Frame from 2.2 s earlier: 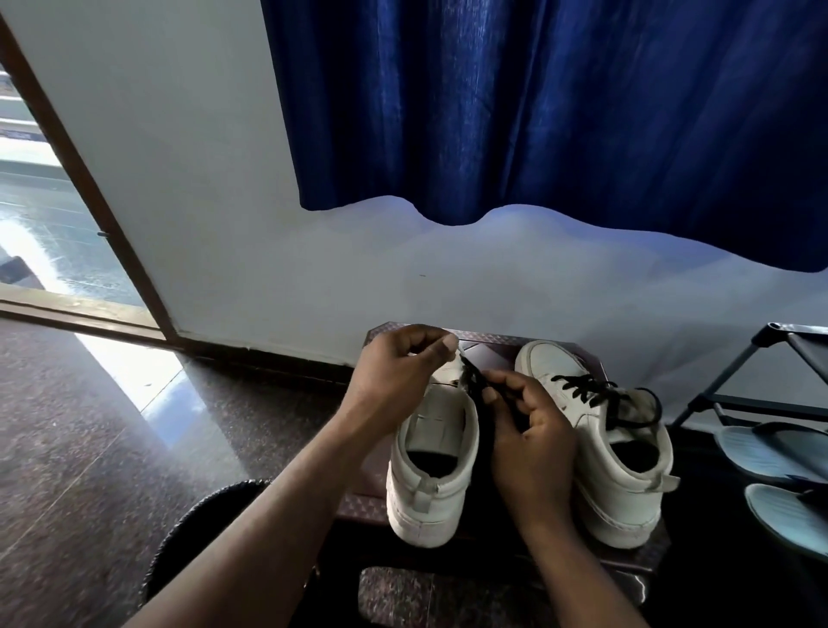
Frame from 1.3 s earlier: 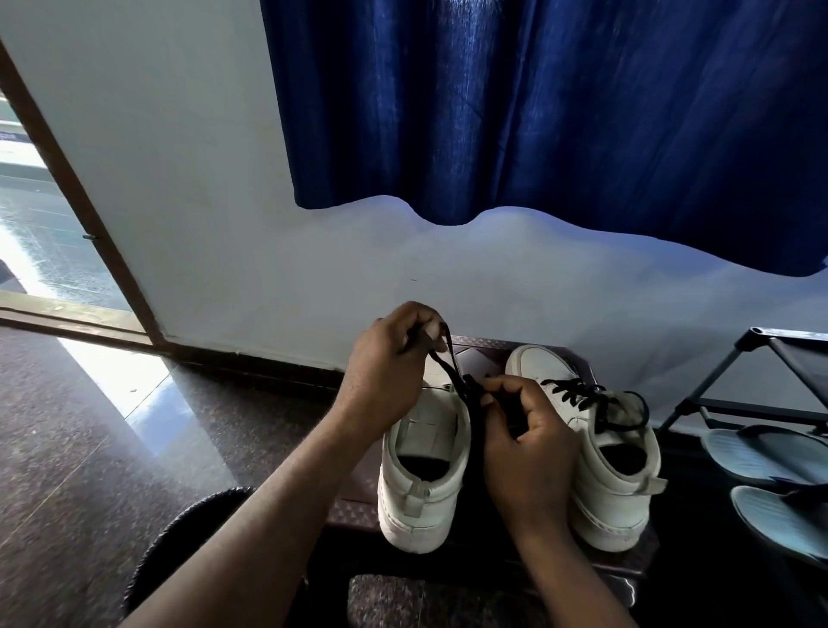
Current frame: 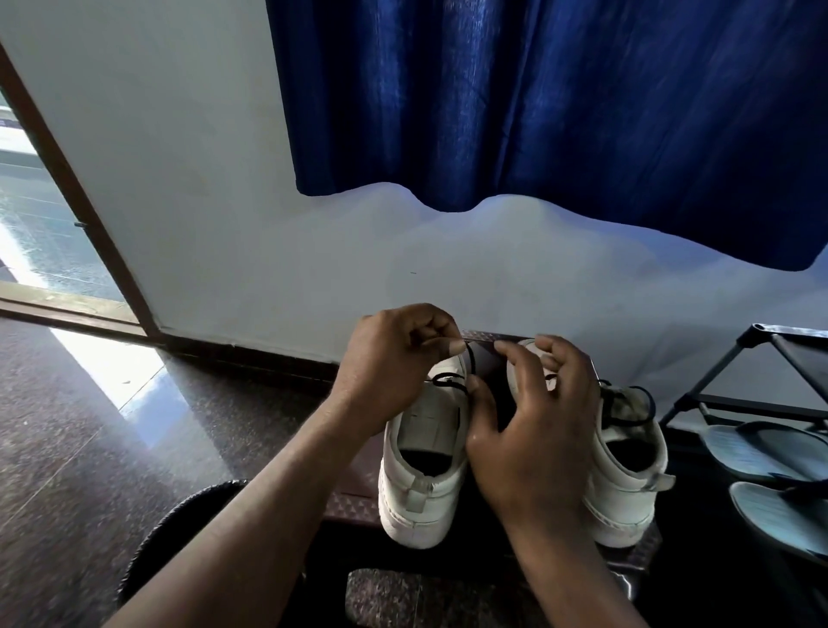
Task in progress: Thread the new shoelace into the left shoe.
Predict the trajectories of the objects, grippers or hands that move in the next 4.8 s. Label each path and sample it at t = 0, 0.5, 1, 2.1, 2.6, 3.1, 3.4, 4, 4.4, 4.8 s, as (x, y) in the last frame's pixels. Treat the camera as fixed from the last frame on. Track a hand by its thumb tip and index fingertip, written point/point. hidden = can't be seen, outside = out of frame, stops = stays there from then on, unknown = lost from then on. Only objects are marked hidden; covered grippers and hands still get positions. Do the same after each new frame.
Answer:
black shoelace: (458, 375) (482, 379) (465, 373) (468, 386) (459, 377) (434, 351) (437, 356) (436, 380) (418, 374) (414, 373)
left hand: (461, 344)/(458, 340) (456, 347)/(456, 368) (441, 377)/(452, 378) (450, 377)/(456, 380) (437, 378)/(448, 378) (396, 348)/(399, 342) (424, 356)/(426, 360) (412, 378)/(410, 380) (392, 367)/(377, 388) (400, 365)/(407, 369)
right hand: (476, 383)/(502, 349) (538, 353)/(530, 354) (478, 385)/(473, 385) (473, 374)/(486, 405) (460, 373)/(463, 384) (460, 365)/(467, 368) (449, 356)/(444, 366) (438, 351)/(435, 347) (434, 370)/(432, 376) (431, 371)/(433, 386)

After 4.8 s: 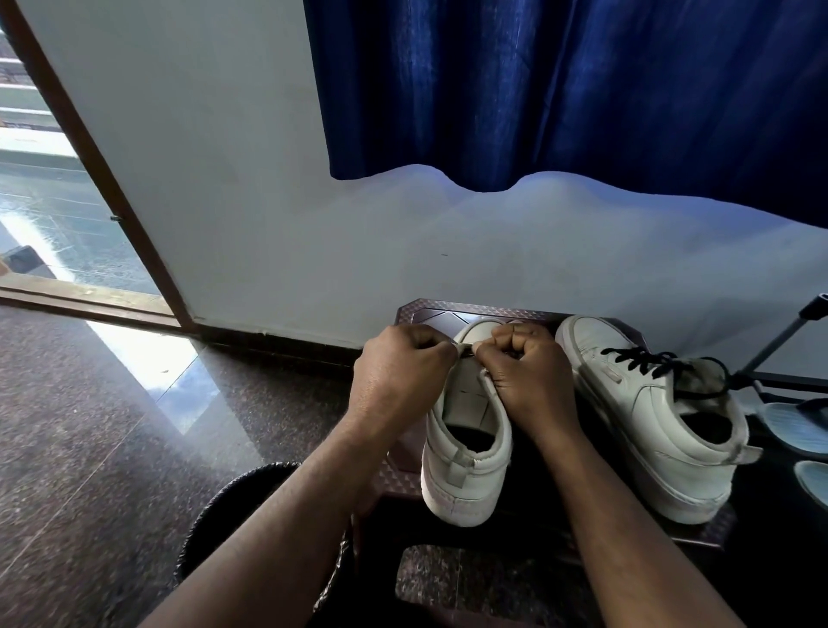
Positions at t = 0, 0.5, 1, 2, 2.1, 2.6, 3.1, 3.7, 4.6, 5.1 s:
black shoelace: (466, 350) (467, 347) (469, 347) (467, 348) (442, 322) (463, 341) (479, 353) (488, 358) (492, 355) (520, 356)
white sneaker being laced: (467, 430) (477, 429) (480, 429) (488, 427) (490, 428) (485, 428) (487, 428) (505, 428) stops
left hand: (453, 341)/(460, 346) (449, 316)/(459, 340) (466, 346)/(467, 358) (442, 337)/(453, 341) (401, 289)/(409, 291) (447, 331)/(452, 338) (467, 314)/(459, 333) (463, 332)/(444, 345) (398, 291)/(408, 295) (473, 335)/(455, 348)
right hand: (482, 348)/(485, 363) (473, 349)/(476, 355) (473, 349)/(483, 354) (484, 356)/(484, 349) (485, 359)/(484, 351) (489, 355)/(485, 351) (515, 357)/(522, 365) (537, 348)/(536, 352) (606, 302)/(602, 285) (600, 294)/(589, 281)

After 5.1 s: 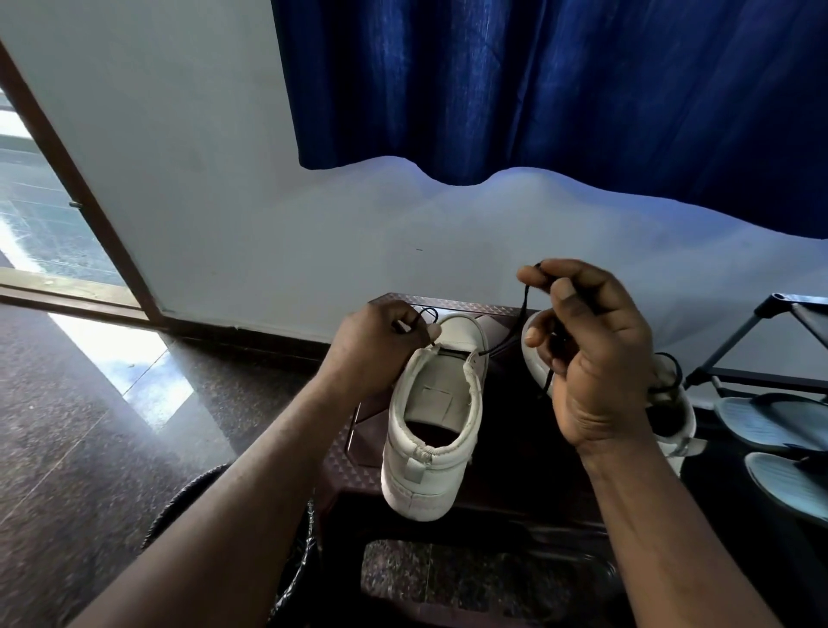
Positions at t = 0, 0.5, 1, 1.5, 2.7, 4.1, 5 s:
black shoelace: (481, 350) (451, 349) (502, 240) (573, 96) (431, 329) hidden outside
left hand: (437, 328)/(419, 342) (414, 300)/(406, 321) (468, 72)/(486, 80) outside (393, 328)/(413, 331) unknown
right hand: (557, 288)/(547, 275) (519, 308)/(509, 299) (620, 67)/(591, 69) outside (450, 363)/(457, 348) unknown

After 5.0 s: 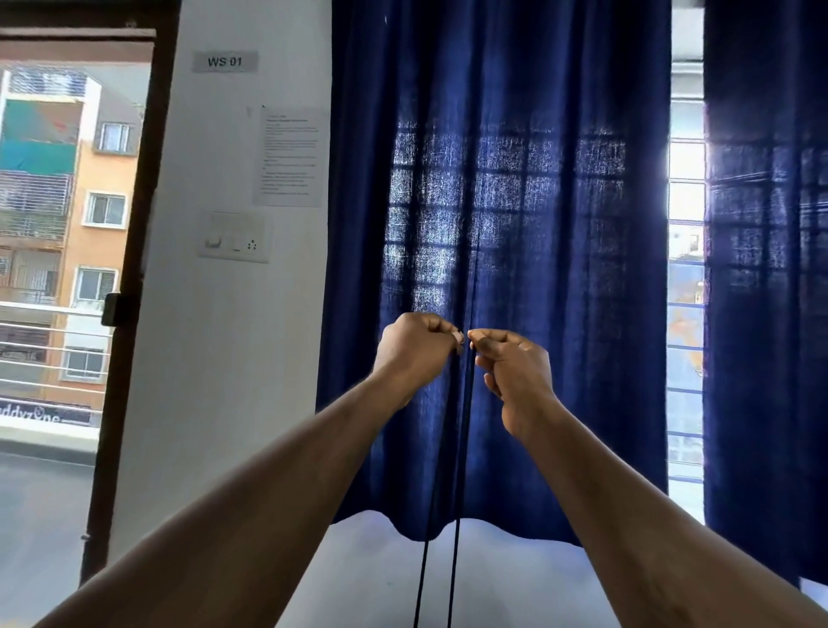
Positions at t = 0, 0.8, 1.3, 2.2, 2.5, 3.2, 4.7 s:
black shoelace: (445, 477) (452, 472) (442, 474) (441, 474) (441, 474) (432, 545) outside
left hand: (457, 333)/(460, 342) (446, 335)/(458, 336) (441, 333)/(447, 341) (439, 330)/(446, 338) (443, 329)/(449, 339) (434, 416)/(435, 419) outside
right hand: (477, 336)/(474, 334) (490, 330)/(482, 320) (469, 336)/(464, 333) (463, 331)/(457, 328) (463, 331)/(459, 329) (459, 410)/(452, 409) outside

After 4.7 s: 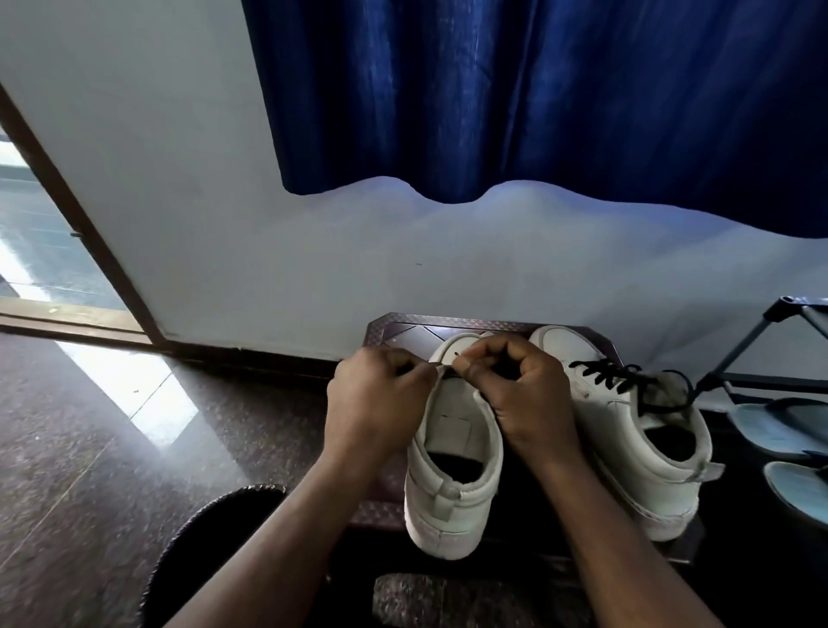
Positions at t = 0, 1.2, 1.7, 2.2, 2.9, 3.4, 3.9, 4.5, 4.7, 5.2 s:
black shoelace: (448, 372) (448, 369) (427, 370) (432, 373) (458, 372) stops
left hand: (424, 365)/(417, 386) (444, 362)/(443, 377) (411, 352)/(408, 369) (393, 380)/(398, 374) (434, 374)/(440, 364) (398, 376)/(400, 378) (388, 384)/(396, 384) (389, 381)/(397, 375) (430, 378)/(440, 383) (427, 382)/(441, 383)
right hand: (457, 364)/(467, 360) (438, 378)/(468, 373) (451, 378)/(462, 377) (468, 370)/(467, 371) (493, 349)/(492, 346) (513, 339)/(513, 335) (525, 340)/(524, 329) (489, 362)/(488, 352) (485, 363)/(484, 355) (480, 368)/(480, 362)

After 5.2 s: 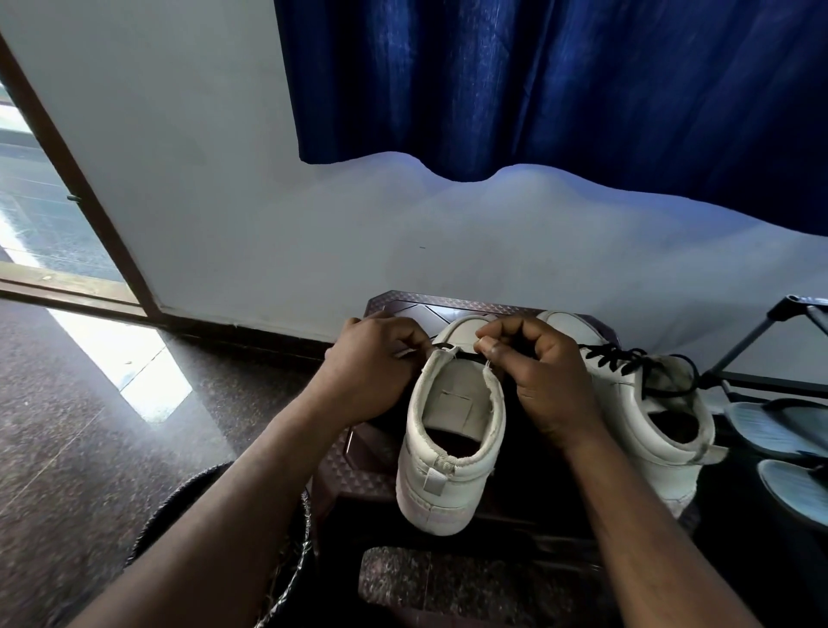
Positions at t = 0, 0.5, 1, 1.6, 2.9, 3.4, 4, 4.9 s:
black shoelace: (457, 351) (461, 353) (458, 320) (479, 323) (517, 299) (532, 303) (472, 345) (480, 352)
left hand: (428, 355)/(442, 356) (432, 353)/(435, 351) (457, 291)/(458, 269) (449, 287)/(425, 316) (490, 300)/(500, 313) (460, 293)/(463, 315) (474, 322)/(476, 335) (489, 324)/(490, 334)
right hand: (482, 345)/(483, 338) (487, 349)/(487, 334) (475, 330)/(471, 315) (511, 304)/(509, 303) (553, 280)/(546, 279) (642, 253)/(638, 253) (485, 315)/(465, 345) (499, 322)/(490, 343)

